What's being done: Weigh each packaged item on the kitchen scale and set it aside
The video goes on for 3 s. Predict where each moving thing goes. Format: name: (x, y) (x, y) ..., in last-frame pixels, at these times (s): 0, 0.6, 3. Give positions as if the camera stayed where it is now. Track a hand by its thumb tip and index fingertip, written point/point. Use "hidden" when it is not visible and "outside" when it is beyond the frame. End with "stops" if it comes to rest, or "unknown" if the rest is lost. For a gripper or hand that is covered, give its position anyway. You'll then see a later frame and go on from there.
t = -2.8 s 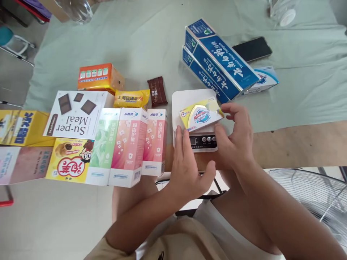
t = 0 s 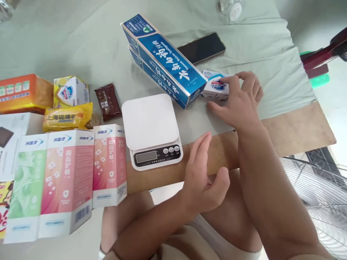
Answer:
blue and white Safeguard soap box: (216, 84) (246, 91) (70, 83)
left hand: (223, 170)/(214, 135) (221, 174)/(206, 136) (4, 218)/(32, 172)
right hand: (210, 105)/(219, 82) (234, 110)/(254, 95) (61, 113)/(40, 91)

